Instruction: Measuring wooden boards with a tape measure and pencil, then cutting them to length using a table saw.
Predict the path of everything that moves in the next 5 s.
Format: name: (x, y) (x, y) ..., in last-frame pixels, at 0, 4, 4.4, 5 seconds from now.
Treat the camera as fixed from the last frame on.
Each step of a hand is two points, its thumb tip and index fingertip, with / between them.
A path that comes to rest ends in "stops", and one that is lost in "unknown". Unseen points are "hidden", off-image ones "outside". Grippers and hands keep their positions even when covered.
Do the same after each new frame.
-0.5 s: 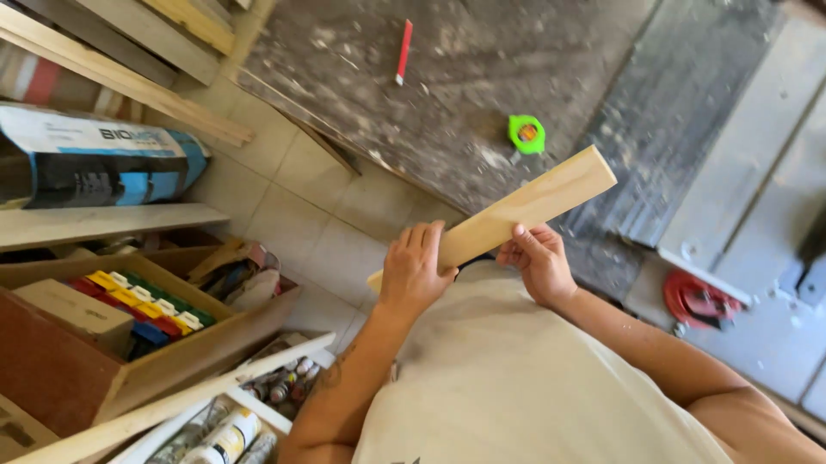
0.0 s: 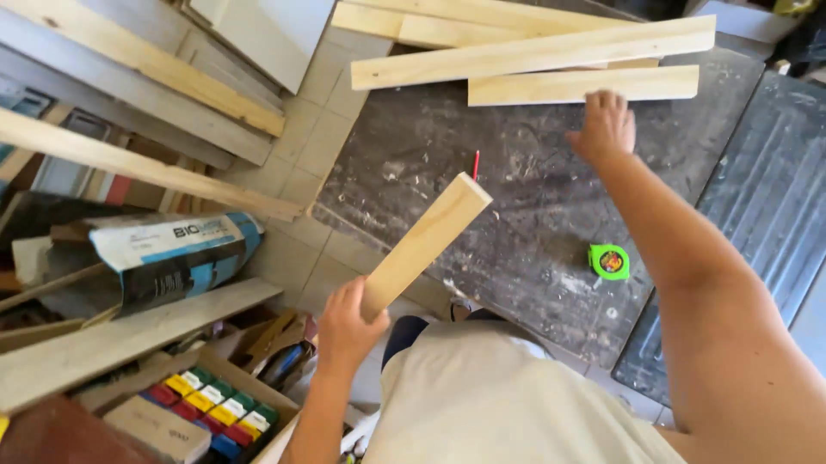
short pine board: (419, 247) hidden outside outside
long pale pine board: (533, 54) (533, 54) (533, 54) (492, 48)
right hand: (569, 138)/(588, 96) (581, 100)/(614, 52) (614, 93)/(643, 63) (651, 128)/(669, 128)

